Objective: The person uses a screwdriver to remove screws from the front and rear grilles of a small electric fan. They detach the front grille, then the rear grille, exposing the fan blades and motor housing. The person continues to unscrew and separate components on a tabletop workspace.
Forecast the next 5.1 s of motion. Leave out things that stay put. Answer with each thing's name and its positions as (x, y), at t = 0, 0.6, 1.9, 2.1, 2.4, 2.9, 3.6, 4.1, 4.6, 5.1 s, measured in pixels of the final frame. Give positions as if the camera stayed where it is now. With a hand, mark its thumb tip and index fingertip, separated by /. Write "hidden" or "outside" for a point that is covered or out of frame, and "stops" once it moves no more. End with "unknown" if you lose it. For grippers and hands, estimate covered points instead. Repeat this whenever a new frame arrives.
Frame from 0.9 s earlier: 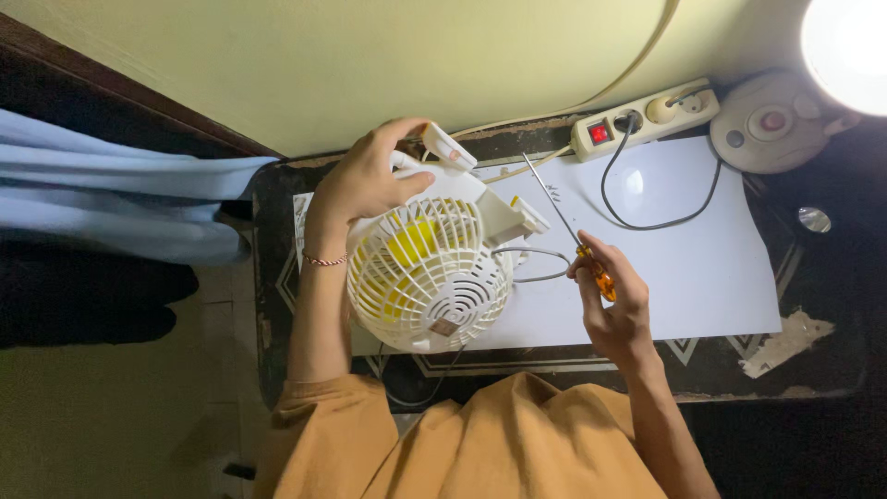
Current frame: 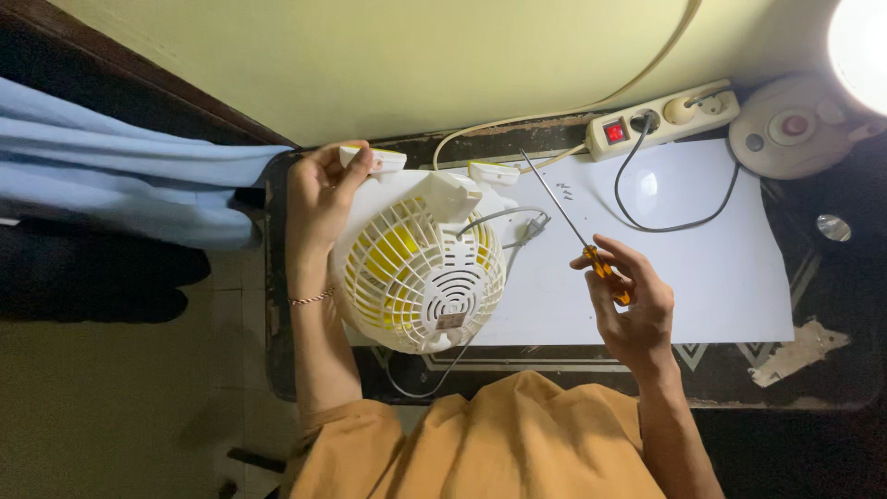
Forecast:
small white and yellow electric fan: (423, 258) (418, 273) (435, 277) stops
orange-handled screwdriver: (582, 241) (485, 269) (438, 242) (444, 236) (428, 244) (442, 237) (446, 242) (435, 247) (444, 239) (459, 240)
left hand: (367, 153)/(370, 148) (341, 176)/(348, 167) (389, 168)/(399, 163) (390, 170)/(401, 164) (397, 172)/(406, 169) (399, 174)/(406, 168) (398, 170)/(408, 171) (398, 167)/(407, 169) (394, 163)/(406, 163) (387, 155)/(399, 162)
right hand: (592, 274)/(595, 240) (506, 293)/(512, 268) (442, 260)/(454, 243) (444, 248)/(484, 274) (427, 265)/(450, 264) (441, 244)/(485, 264) (454, 260)/(476, 265) (434, 268)/(444, 253) (445, 263)/(469, 262) (460, 255)/(486, 266)

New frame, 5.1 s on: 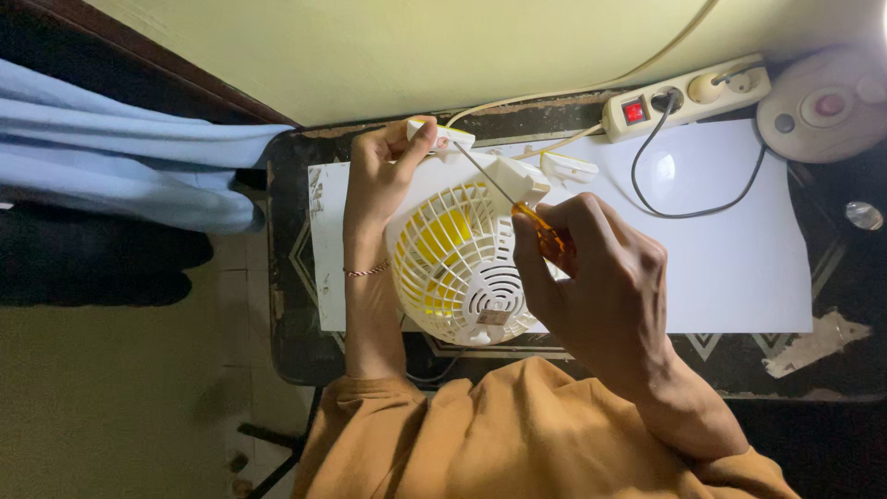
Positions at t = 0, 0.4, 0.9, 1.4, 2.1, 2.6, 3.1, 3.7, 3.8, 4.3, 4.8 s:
orange-handled screwdriver: (518, 207) (505, 207) (497, 198) (504, 201) (509, 205) (506, 211) (509, 212) (508, 211) (509, 212) (501, 216) (514, 208)
left hand: (429, 125)/(439, 134) (441, 133)/(450, 135) (455, 140)/(457, 135) (454, 140)/(456, 140) (455, 140)/(459, 142) (452, 141)/(456, 137) stops
right hand: (518, 222)/(545, 234) (506, 226)/(533, 238) (485, 213)/(522, 222) (490, 212)/(533, 233) (513, 233)/(522, 226) (502, 224)/(540, 250) (501, 236)/(528, 239) (496, 227)/(537, 244) (496, 231)/(541, 245) (475, 245)/(530, 221) (516, 245)/(535, 232)

